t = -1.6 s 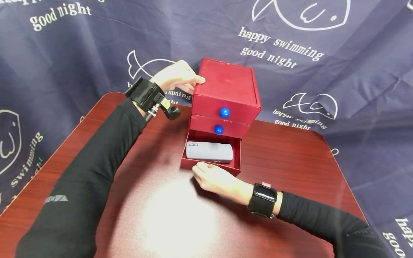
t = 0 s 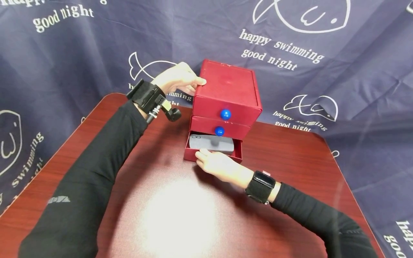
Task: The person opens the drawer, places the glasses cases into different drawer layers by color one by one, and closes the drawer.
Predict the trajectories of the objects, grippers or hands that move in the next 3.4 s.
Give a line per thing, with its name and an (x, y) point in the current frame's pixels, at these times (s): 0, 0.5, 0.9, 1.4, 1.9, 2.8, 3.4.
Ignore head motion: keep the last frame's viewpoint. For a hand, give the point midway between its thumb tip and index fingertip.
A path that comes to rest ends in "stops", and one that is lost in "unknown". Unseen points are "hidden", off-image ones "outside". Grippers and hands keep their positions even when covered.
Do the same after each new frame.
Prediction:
right hand: (201, 166) (201, 159) (201, 155) (201, 154) (202, 150) (202, 147) unknown

